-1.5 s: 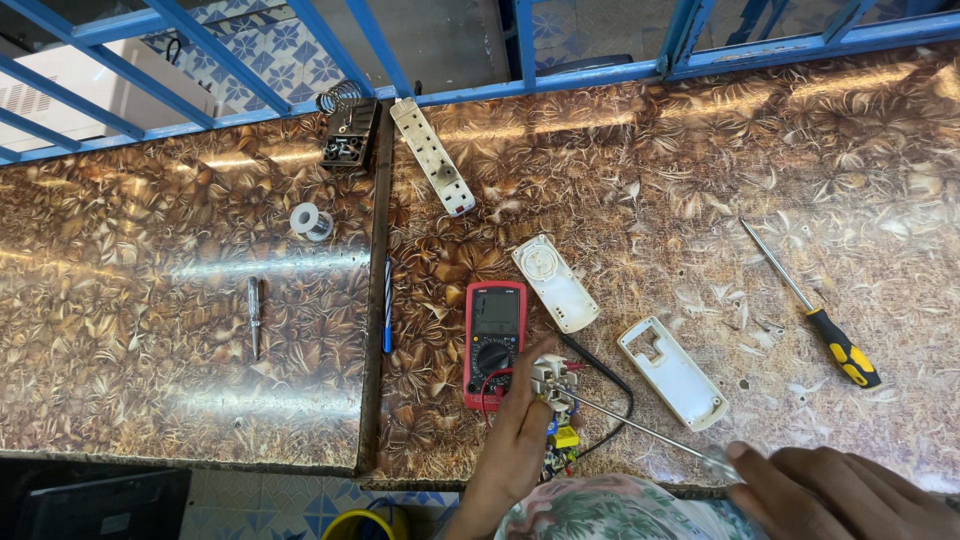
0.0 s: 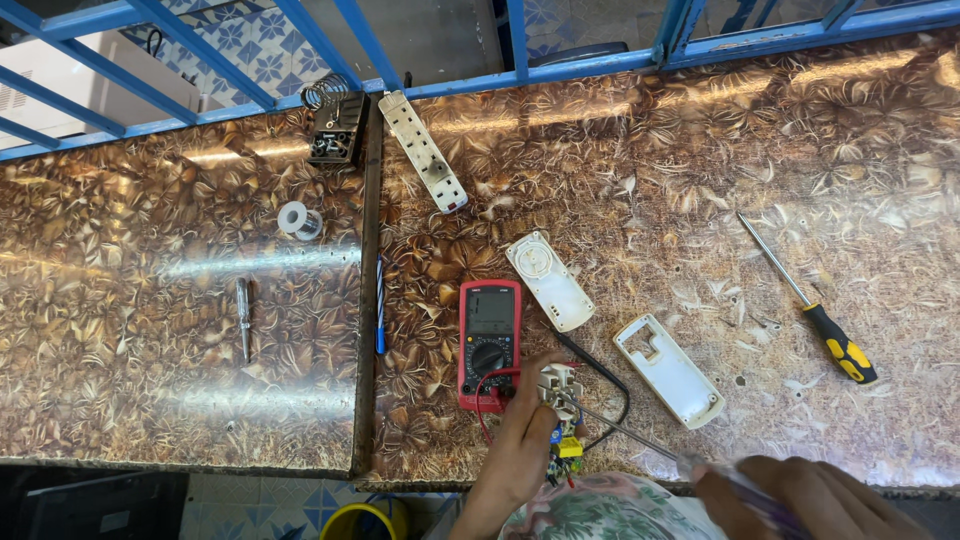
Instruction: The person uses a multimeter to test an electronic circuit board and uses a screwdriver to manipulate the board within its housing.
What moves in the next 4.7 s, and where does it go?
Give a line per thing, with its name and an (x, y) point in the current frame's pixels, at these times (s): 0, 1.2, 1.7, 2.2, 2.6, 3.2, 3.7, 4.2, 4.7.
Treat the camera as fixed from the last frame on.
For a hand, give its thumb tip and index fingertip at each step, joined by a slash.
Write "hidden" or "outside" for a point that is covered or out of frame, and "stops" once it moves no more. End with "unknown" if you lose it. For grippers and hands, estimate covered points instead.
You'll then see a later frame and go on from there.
circuit board with white plug socket: (564, 424) (532, 361) (554, 361) (542, 362) (536, 362) (535, 359) (526, 376) (547, 419) (559, 441)
purple-handled screwdriver: (682, 462) hidden (656, 449) (651, 444) (641, 441) (644, 443) (637, 450) (699, 415) (702, 416)
left hand: (549, 401)/(563, 352) (525, 383)/(533, 328) (548, 384)/(558, 335) (535, 385)/(545, 330) (531, 383)/(540, 331) (534, 398)/(547, 338) (519, 396)/(527, 345) (552, 393)/(547, 331) (555, 424)/(564, 349)

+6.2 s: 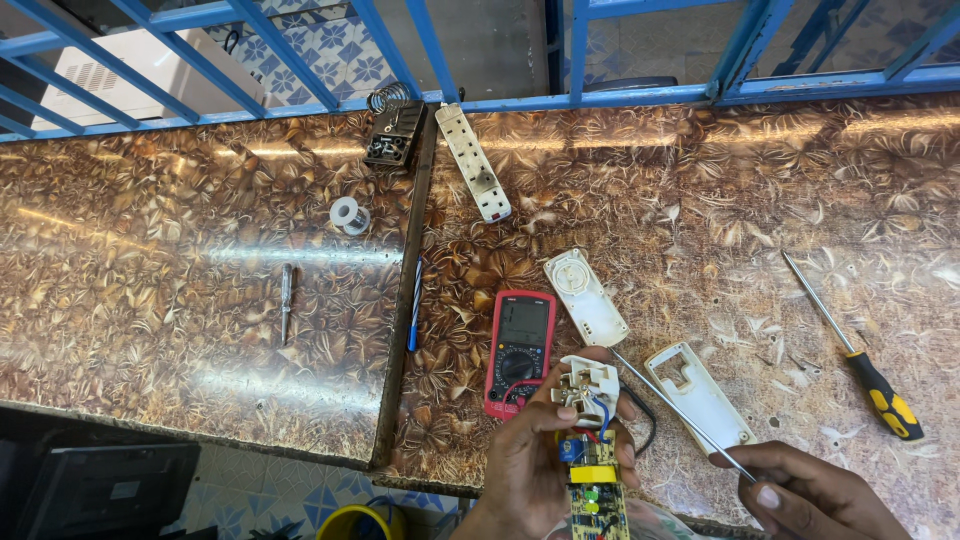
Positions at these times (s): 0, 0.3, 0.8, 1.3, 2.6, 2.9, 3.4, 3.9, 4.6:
circuit board with white plug socket: (591, 450) (587, 449) (576, 450) (588, 454) (636, 422) (638, 421) (639, 415) stops
purple-handled screwdriver: (723, 453) (722, 452) (719, 453) (720, 453) (712, 398) (720, 397) (697, 395) (673, 419) (686, 406)
left hand: (579, 420)/(607, 359) (575, 416)/(605, 358) (566, 421)/(601, 356) (575, 421)/(601, 356) (617, 430)/(586, 335) (619, 433)/(583, 335) (621, 422)/(575, 330) (609, 412)/(588, 348) (598, 407)/(579, 348)
right hand: (756, 496)/(715, 464) (754, 496)/(712, 460) (754, 497)/(711, 461) (753, 496)/(711, 460) (690, 467)/(687, 426) (694, 467)/(692, 427) (693, 448)/(687, 444) (674, 444)/(672, 466) (680, 437)/(673, 446)

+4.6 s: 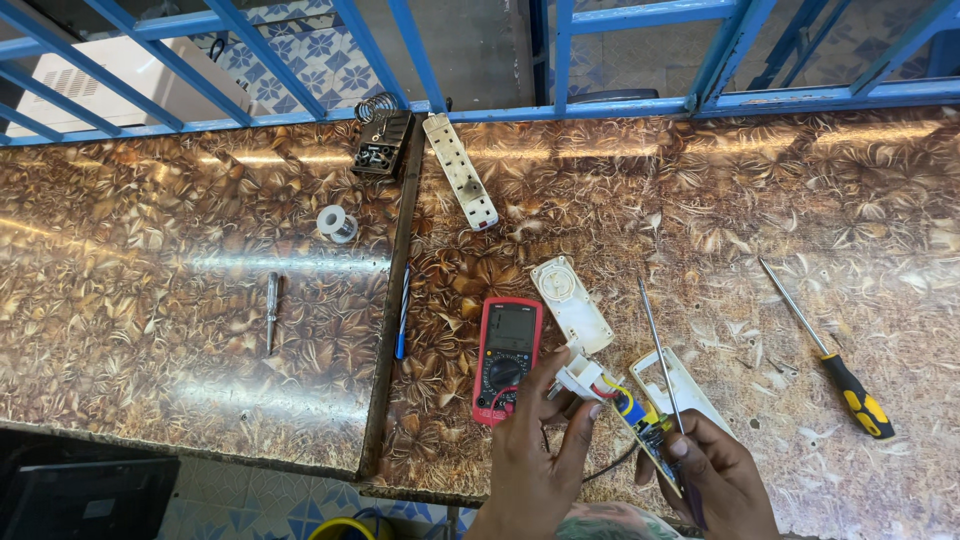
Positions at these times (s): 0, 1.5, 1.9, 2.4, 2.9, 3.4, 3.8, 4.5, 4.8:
circuit board with white plug socket: (626, 409) (582, 423) (588, 421) (575, 398) (585, 405) (588, 409) (586, 397) (594, 396) (594, 396)
purple-handled screwdriver: (674, 408) (640, 436) (641, 434) (725, 371) (721, 387) stops
red multimeter probe: hidden hidden hidden hidden hidden hidden hidden (572, 387) (528, 397)
black multimeter probe: (615, 386) (615, 386) (615, 386) (615, 386) (624, 394) (673, 421) (804, 437) (696, 418) (802, 497)
left hand: (590, 408)/(570, 351) (541, 391)/(558, 334) (557, 383)/(563, 332) (560, 363)/(551, 330) (580, 380)/(591, 349) (591, 387)/(584, 349) (569, 382)/(575, 357) (542, 401)/(552, 399) (531, 407)/(551, 382)
right hand: (669, 439)/(662, 448) (611, 481)/(636, 465) (623, 484)/(638, 447) (727, 399)/(738, 392) (621, 411)/(621, 382) (666, 453)/(672, 427) (742, 450)/(761, 429) (674, 414)/(655, 385) (758, 455)/(739, 431)

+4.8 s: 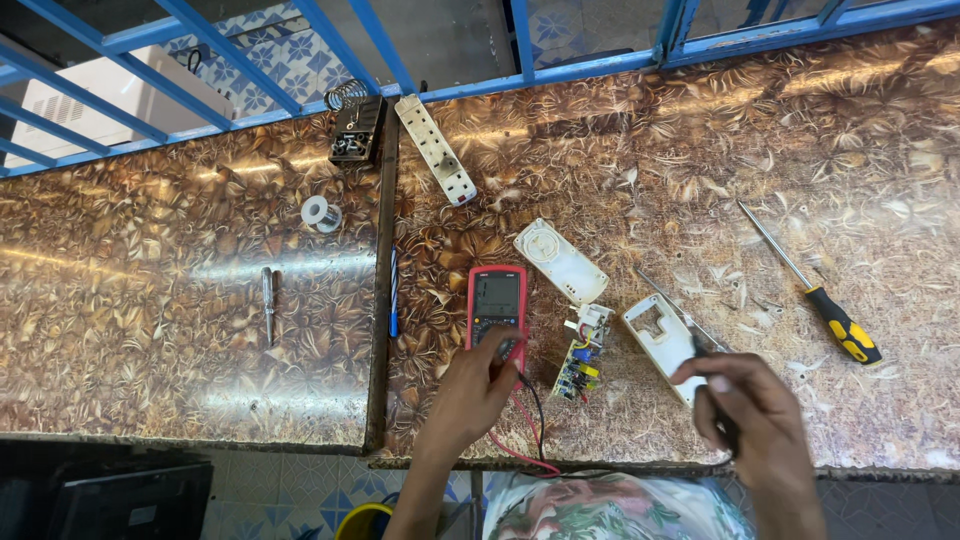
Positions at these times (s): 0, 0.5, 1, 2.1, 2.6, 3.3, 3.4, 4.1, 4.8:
red multimeter probe: (507, 355) (527, 368) (538, 331) (535, 331) (530, 325) (523, 319) (523, 318) (525, 314) (540, 312)
black multimeter probe: (713, 387) (749, 348) (643, 345) (624, 342) (616, 337) (612, 340) (611, 340) (623, 343) (629, 362)
left hand: (510, 365)/(528, 339) (536, 358)/(533, 341) (534, 336)/(549, 309) (549, 326)/(552, 310) (547, 315)/(553, 305) (543, 312)/(550, 305) (544, 310)/(550, 304) (542, 310)/(549, 304) (553, 311)/(563, 302)
right hand: (724, 382)/(705, 362) (765, 382)/(763, 336) (626, 357)/(634, 336) (601, 342)/(608, 334) (593, 338)/(598, 330) (589, 339)/(594, 333) (590, 339)/(594, 333) (600, 343)/(605, 337) (602, 367)/(605, 358)

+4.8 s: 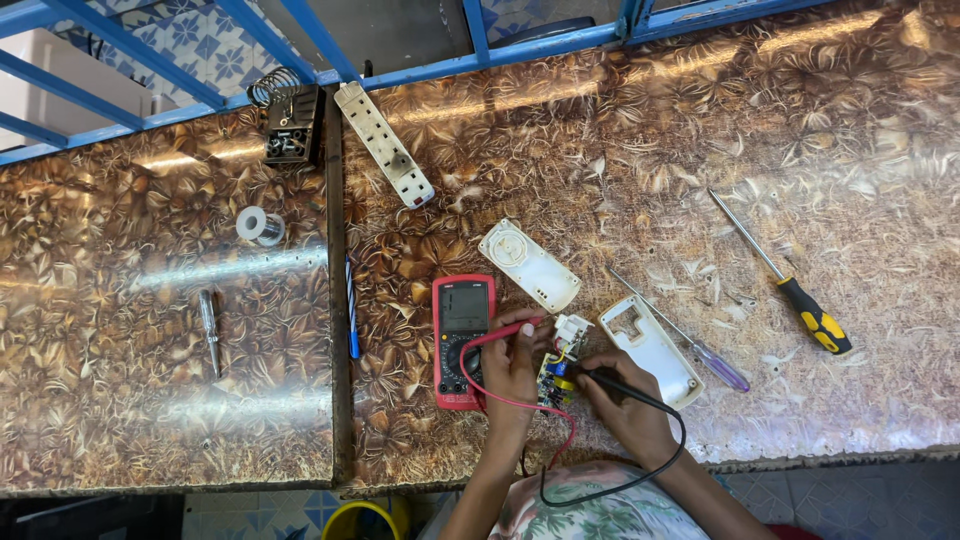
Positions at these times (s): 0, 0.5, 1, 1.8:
red multimeter probe: (511, 328) (509, 330) (503, 386) (529, 416)
left hand: (526, 327)/(535, 316) (525, 328)/(531, 316) (524, 381)/(532, 363) (541, 410)/(549, 392)

